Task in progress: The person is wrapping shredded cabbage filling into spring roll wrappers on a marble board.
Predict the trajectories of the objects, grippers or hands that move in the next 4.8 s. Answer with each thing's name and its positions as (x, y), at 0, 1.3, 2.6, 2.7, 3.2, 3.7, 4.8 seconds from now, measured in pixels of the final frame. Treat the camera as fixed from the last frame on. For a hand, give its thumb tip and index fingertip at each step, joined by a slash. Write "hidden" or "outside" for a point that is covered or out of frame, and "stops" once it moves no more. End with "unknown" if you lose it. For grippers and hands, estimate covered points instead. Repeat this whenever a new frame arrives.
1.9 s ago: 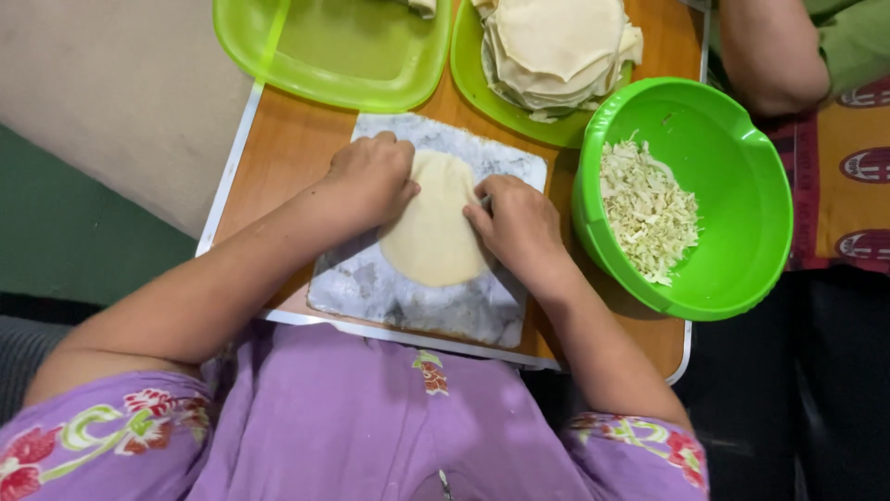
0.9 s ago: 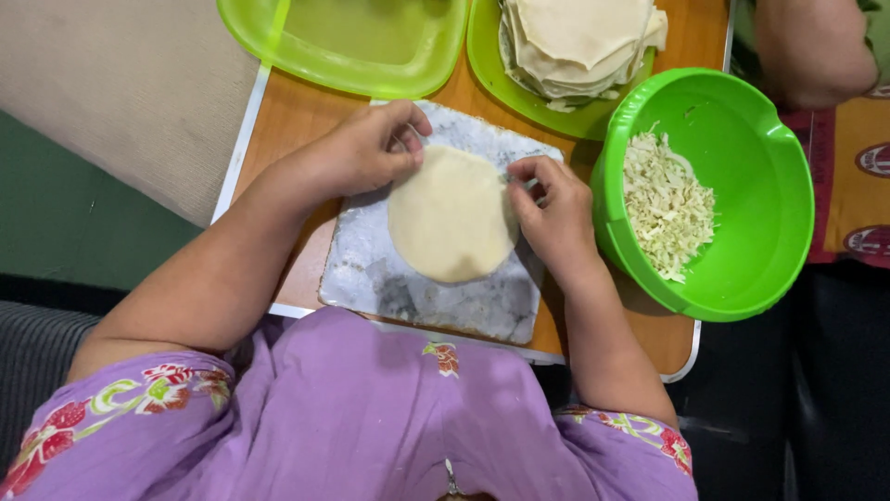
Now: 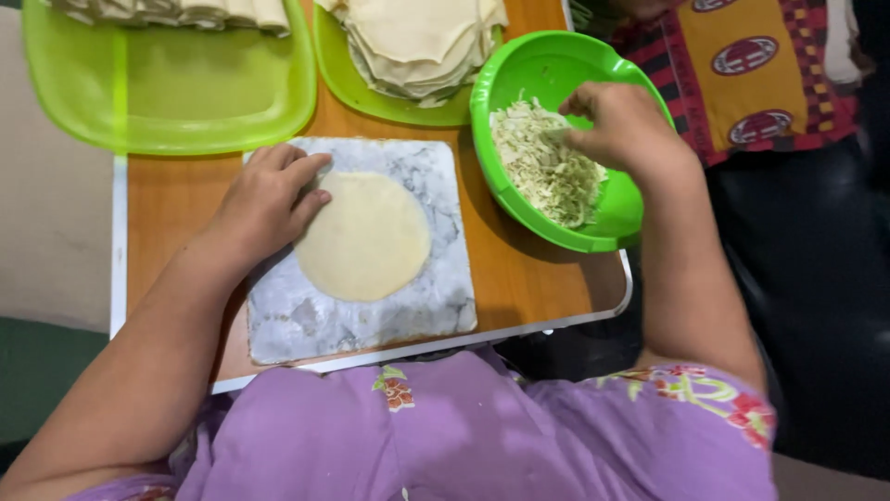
right hand: (565, 141)/(570, 107) (597, 142)/(601, 121) (625, 134)/(606, 104) (595, 131)/(585, 107) (516, 189)/(489, 124) (593, 139)/(588, 88) (548, 189)/(540, 154)

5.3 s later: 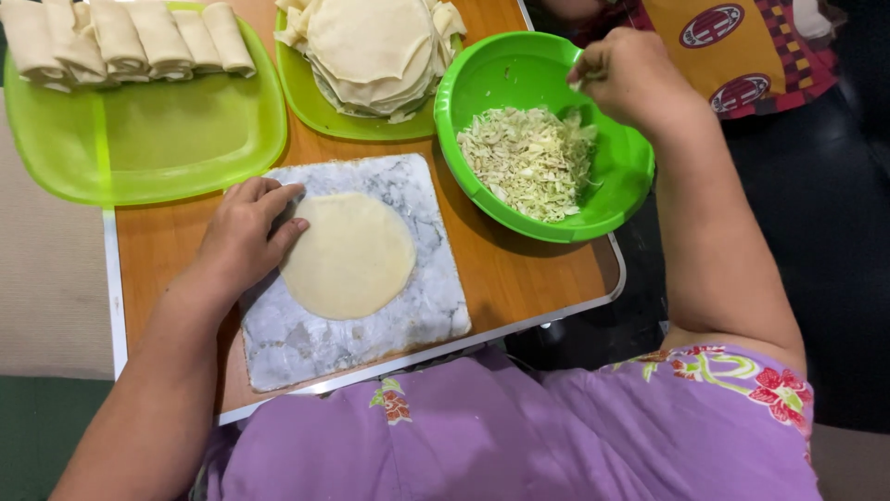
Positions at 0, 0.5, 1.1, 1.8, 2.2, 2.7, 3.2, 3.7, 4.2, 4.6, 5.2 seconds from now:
pinch of shredded cabbage: hidden hidden hidden hidden hidden (544, 115) (547, 98) (384, 219) (314, 283) (320, 281) (309, 280)
left hand: (302, 224)/(298, 188) (301, 224)/(298, 188) (300, 226)/(296, 189) (300, 227)/(296, 188) (299, 228)/(295, 189) (298, 230)/(294, 192) (295, 234)/(291, 197) (293, 227)/(291, 195) (322, 315)/(319, 257) (319, 310)/(313, 247) (315, 290)/(316, 245)
right hand: (581, 94)/(573, 79) (544, 138)/(537, 120) (528, 154)/(519, 130) (566, 115)/(551, 102) (552, 134)/(562, 113) (551, 129)/(550, 110) (553, 104)/(550, 97) (401, 220)/(389, 204) (329, 285)/(314, 274) (337, 285)/(316, 268) (323, 288)/(323, 274)

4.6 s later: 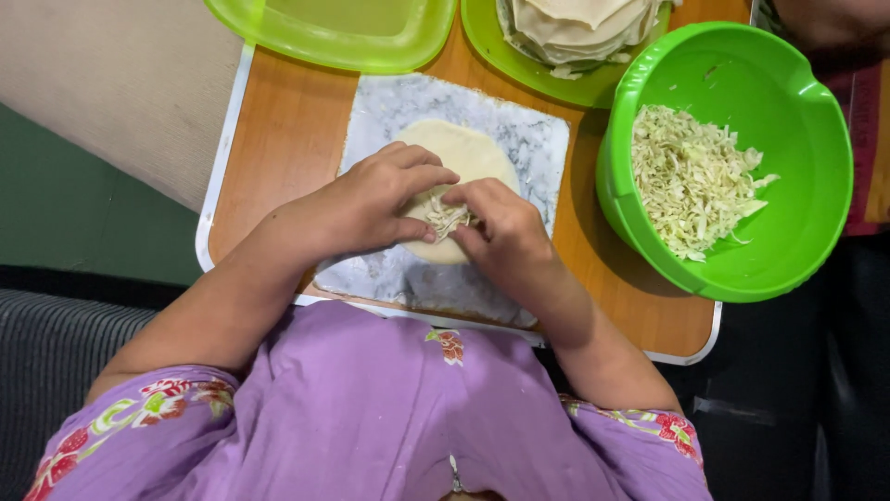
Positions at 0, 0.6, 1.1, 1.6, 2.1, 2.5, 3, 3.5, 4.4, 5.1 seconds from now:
pinch of shredded cabbage: (445, 216) (436, 210) (443, 217) (447, 218) (443, 229) (459, 227) (472, 245) (463, 245) (453, 249) (454, 251)
left hand: (430, 243)/(455, 179) (435, 221)/(460, 179) (433, 216)/(454, 174) (430, 227)/(456, 185) (425, 214)/(448, 179) (436, 248)/(462, 205) (446, 245)/(467, 228) (437, 262)/(460, 219) (431, 257)/(456, 224) (430, 252)/(445, 230)
right hand: (457, 227)/(449, 202) (446, 225)/(453, 212) (457, 220)/(464, 198) (467, 208)/(461, 191) (478, 200)/(484, 189) (815, 179)/(838, 176) (775, 204)/(790, 197) (491, 274)/(493, 227) (461, 282)/(466, 245) (473, 271)/(476, 243)

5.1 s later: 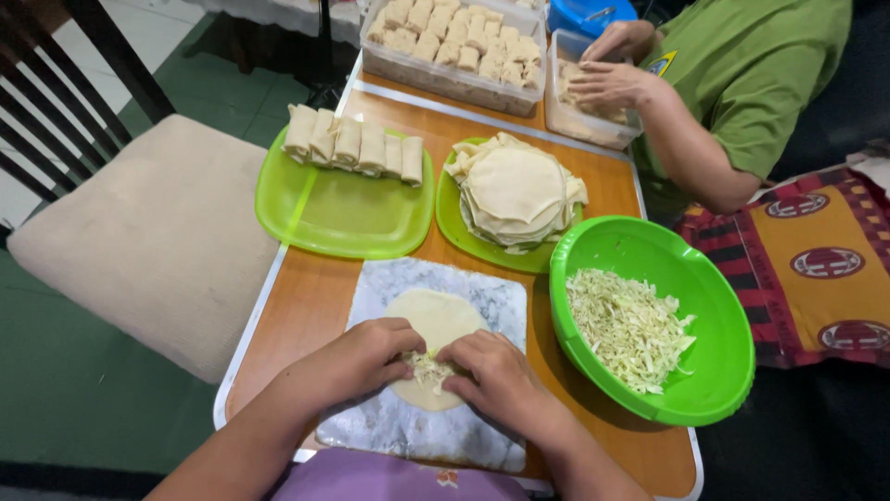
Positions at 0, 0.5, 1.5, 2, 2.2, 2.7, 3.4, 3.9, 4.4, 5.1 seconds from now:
round spring roll wrapper: (434, 347) (434, 347) (434, 347) (434, 347) (434, 347) (425, 326) stops
pinch of shredded cabbage: (428, 372) (425, 370) (420, 353) (422, 348) (421, 347) (417, 346) (421, 332) hidden hidden hidden
left hand: (409, 376)/(420, 355) (417, 373)/(424, 356) (395, 347)/(404, 332) (403, 353)/(408, 335) (404, 344)/(409, 335) (405, 337)/(413, 330) (403, 386)/(412, 351) (419, 340)/(415, 336) (416, 333)/(414, 316) (417, 336)/(423, 325)
right hand: (447, 387)/(445, 361) (440, 372)/(441, 363) (450, 365)/(452, 350) (422, 377)/(425, 337) (422, 361)/(427, 337) (427, 390)/(428, 372) (424, 356)/(426, 350) (431, 333)/(432, 329) stops

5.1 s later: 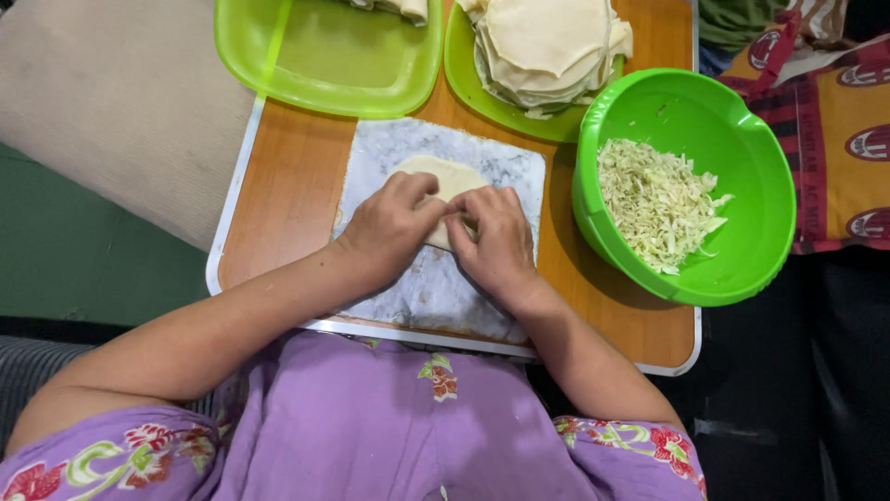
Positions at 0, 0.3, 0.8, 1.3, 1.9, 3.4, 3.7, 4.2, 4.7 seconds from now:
left hand: (433, 220)/(440, 208) (428, 248)/(439, 234) (441, 275)/(463, 241) (449, 284)/(459, 248) (458, 281)/(447, 251) (435, 198)/(454, 184) (417, 168)/(441, 162) (381, 242)/(363, 226) (384, 237)/(378, 216)
right hand: (452, 219)/(454, 212) (458, 223)/(455, 216) (482, 276)/(479, 242) (482, 257)/(480, 242) (475, 253)/(478, 246) (447, 254)/(435, 233) (415, 255)/(412, 220) (408, 241)/(405, 224) (406, 246)/(400, 224)

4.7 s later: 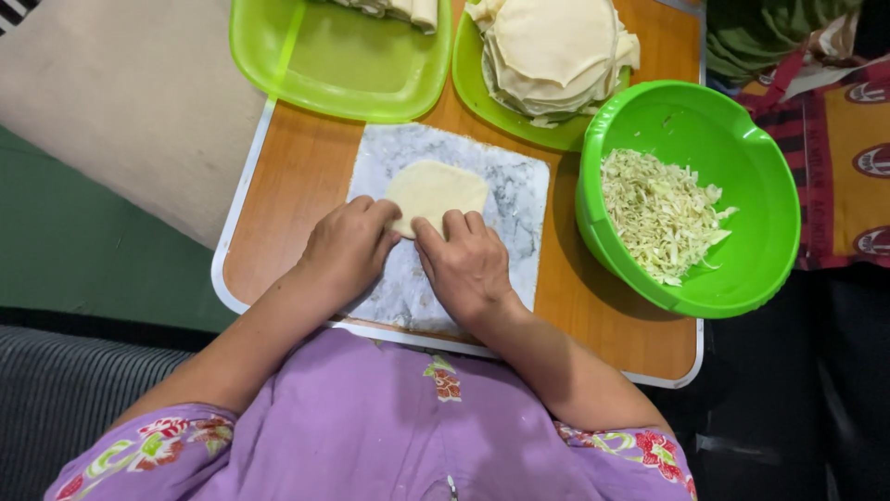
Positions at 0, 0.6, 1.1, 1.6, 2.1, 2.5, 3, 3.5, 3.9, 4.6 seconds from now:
round spring roll wrapper: (435, 200) (438, 201) (445, 203) (450, 204) stops
left hand: (397, 236)/(392, 215) (402, 229)/(398, 222) (419, 220)/(420, 196) (429, 234)/(433, 207) (434, 247)/(460, 221) (436, 258)/(459, 236) (440, 244)/(457, 215) (440, 246)/(460, 222) (432, 248)/(434, 225) (436, 247)/(444, 220)
right hand: (419, 245)/(414, 223) (417, 251)/(414, 221) (443, 242)/(442, 193) (458, 234)/(456, 178) (460, 231)/(460, 178) (463, 230)/(462, 190) (456, 233)/(462, 194) (454, 230)/(449, 188) (455, 235)/(455, 196) (458, 262)/(445, 203)

